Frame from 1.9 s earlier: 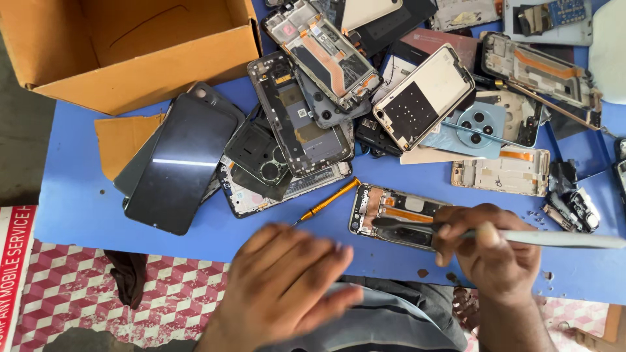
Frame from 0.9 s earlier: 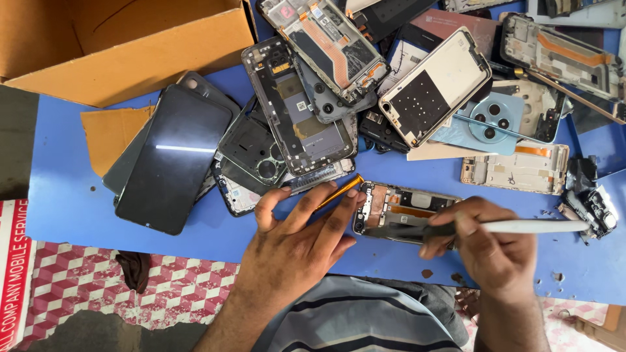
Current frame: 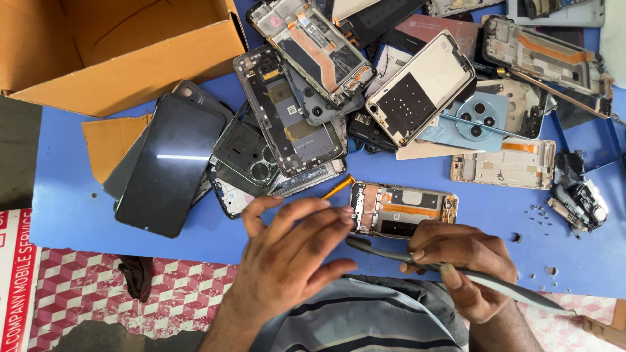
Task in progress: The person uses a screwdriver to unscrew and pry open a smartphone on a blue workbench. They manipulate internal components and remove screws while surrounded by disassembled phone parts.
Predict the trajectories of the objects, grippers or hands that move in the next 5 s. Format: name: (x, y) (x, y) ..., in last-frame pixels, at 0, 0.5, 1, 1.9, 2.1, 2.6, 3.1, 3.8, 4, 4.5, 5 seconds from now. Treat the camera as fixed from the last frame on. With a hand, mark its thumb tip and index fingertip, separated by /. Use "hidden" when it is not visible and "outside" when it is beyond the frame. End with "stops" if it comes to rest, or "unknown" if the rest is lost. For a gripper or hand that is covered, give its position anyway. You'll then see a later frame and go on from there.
grey and white toothbrush: (460, 272) (469, 278) (498, 268) (420, 305) (408, 313) (400, 311) (407, 341) outside outside outside outside
left hand: (358, 268)/(346, 220) (378, 261)/(372, 259) (378, 267)/(370, 264) outside/(325, 306) (361, 335)/(352, 318) (319, 307)/(302, 303) (254, 308)/(237, 282) (346, 349)/(334, 333) outside/(333, 341) (285, 308)/(275, 313) (299, 350)/(282, 305)
right hand: (447, 263)/(425, 250) (458, 270)/(431, 259) (528, 265)/(480, 266) (424, 292)/(414, 281) (424, 312)/(409, 293) (411, 316)/(396, 304) (399, 336)/(392, 322) outside/(395, 345) outside/(397, 344) outside outside/(375, 351)

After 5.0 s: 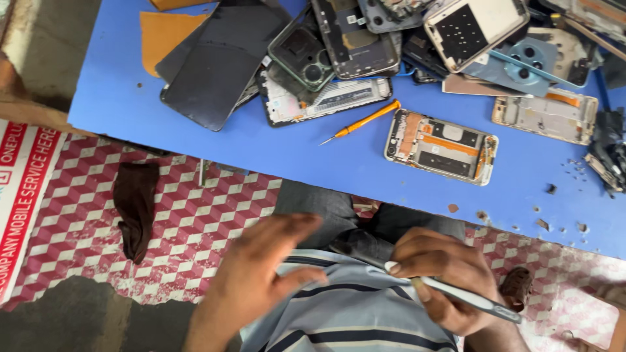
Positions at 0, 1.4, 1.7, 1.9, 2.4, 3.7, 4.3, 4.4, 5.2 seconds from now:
grey and white toothbrush: (425, 280) (456, 230) (453, 228) (453, 225) (457, 230) (453, 193) (448, 198) (441, 193) (414, 209)
left hand: (321, 270)/(310, 224) (393, 180)/(385, 154) (391, 174)/(384, 151) (391, 173)/(384, 149) (393, 176)/(384, 149) (395, 182)/(396, 150) (386, 169)/(392, 152) (387, 165)/(390, 151) (380, 168)/(386, 153)
right hand: (414, 281)/(403, 270) (434, 211)/(443, 206) (434, 213)/(443, 205) (434, 213)/(445, 205) (432, 214)/(448, 210) (434, 178)/(443, 160) (442, 202)/(447, 189) (442, 202)/(443, 183) (411, 172)/(412, 164)

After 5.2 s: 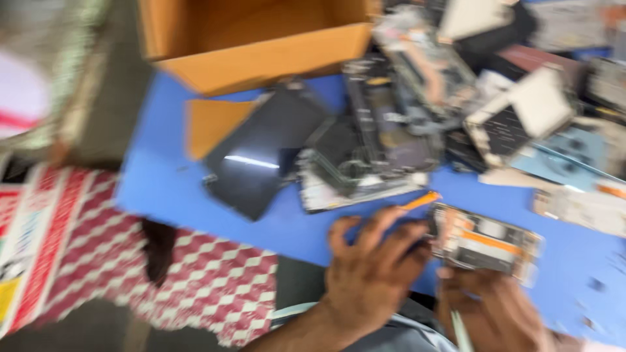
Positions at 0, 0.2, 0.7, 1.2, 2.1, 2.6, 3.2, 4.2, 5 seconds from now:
grey and white toothbrush: (454, 313) (454, 304) (453, 314) (477, 323) outside (472, 342) outside (563, 250) (551, 249)
orange precision screwdriver: (406, 207) (406, 207) (406, 207) (406, 207) (406, 207) (406, 207) (406, 207) (406, 207) (415, 247)
left hand: (420, 262)/(428, 248) (424, 259)/(431, 247) (426, 257)/(431, 247) (431, 259)/(425, 241) (433, 263)/(439, 241) (433, 263)/(446, 245) (432, 265)/(443, 246) (434, 258)/(430, 226) (413, 257)/(428, 240)
right hand: (451, 270)/(454, 265) (455, 276)/(458, 274) (454, 278)/(464, 279) (475, 293)/(487, 289) (572, 330)/(600, 332) (483, 320)/(504, 316) (589, 319)/(605, 321) (585, 267)/(578, 242) (623, 304)/outside

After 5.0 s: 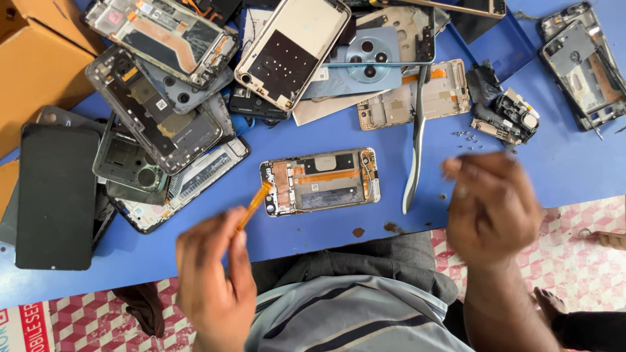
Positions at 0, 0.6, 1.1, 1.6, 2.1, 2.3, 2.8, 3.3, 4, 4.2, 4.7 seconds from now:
orange precision screwdriver: (245, 219) (406, 256) (466, 164) (425, 158) (420, 157) (419, 158) (413, 158) (407, 161) (424, 144) (445, 148) (449, 155)
left hand: (244, 231)/(238, 212) (364, 266)/(351, 224) (334, 216)/(313, 161) (329, 208)/(310, 152) (329, 209)/(309, 157) (328, 209)/(310, 156) (328, 210)/(311, 156) (325, 208)/(310, 154) (328, 200)/(308, 150) (329, 191)/(306, 160) (321, 222)/(307, 177)
right hand: (454, 167)/(450, 157) (410, 264)/(426, 244) (475, 173)/(482, 150) (414, 158)/(433, 126) (407, 164)/(418, 127) (407, 167)/(415, 128) (398, 163)/(407, 128) (389, 162)/(402, 133) (426, 135)/(450, 108) (459, 136)/(479, 108) (468, 148)/(499, 120)

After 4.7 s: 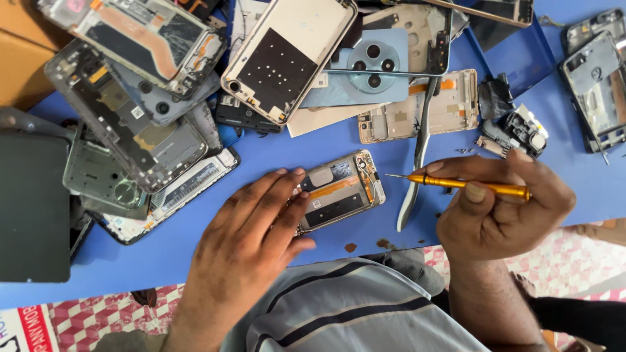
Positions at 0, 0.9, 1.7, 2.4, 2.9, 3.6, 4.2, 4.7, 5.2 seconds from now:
orange precision screwdriver: (458, 184) (469, 189) (451, 187) (418, 211) (392, 245) (373, 246) (391, 240) (394, 227) (408, 215)
opened white smartphone with orange ribbon cable: (325, 194) (320, 184) (309, 206) (310, 201) (306, 197) stops
left hand: (314, 246)/(300, 199) (293, 219)/(278, 193) (287, 228)/(274, 197) (282, 229)/(278, 226) stops
right hand: (483, 188)/(521, 157) (501, 207)/(539, 180) (472, 189)/(513, 165) (440, 221)/(461, 177) (390, 255)/(399, 224) (382, 253)/(389, 263) (396, 254)/(397, 259) (426, 237)/(420, 228) (427, 223)/(426, 204)

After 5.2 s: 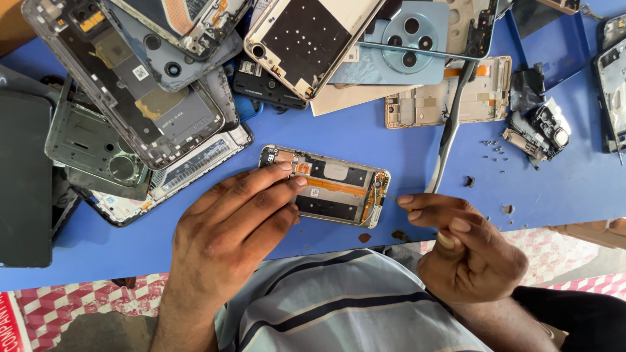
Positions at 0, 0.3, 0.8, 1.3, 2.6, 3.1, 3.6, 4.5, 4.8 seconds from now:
orange precision screwdriver: (435, 211) (451, 203) (430, 213) (412, 222) (419, 209) (413, 219) (409, 225) (403, 210) (403, 210)
opened white smartphone with orange ribbon cable: (324, 187) (324, 187) (324, 187) (321, 194) (336, 192) stops
left hand: (291, 217)/(287, 215) (289, 217)/(288, 212) (294, 218)/(288, 215) (318, 250)/(301, 226) (341, 233)/(338, 180) (344, 232)/(339, 180) (343, 231)/(342, 175) stops
right hand: (455, 220)/(462, 200) (466, 197)/(492, 175) (448, 234)/(451, 224) (450, 238)/(485, 229) (424, 207)/(442, 204) (412, 223)/(429, 223) (405, 229)/(417, 222) (409, 224)/(421, 226) (405, 225)/(422, 225)

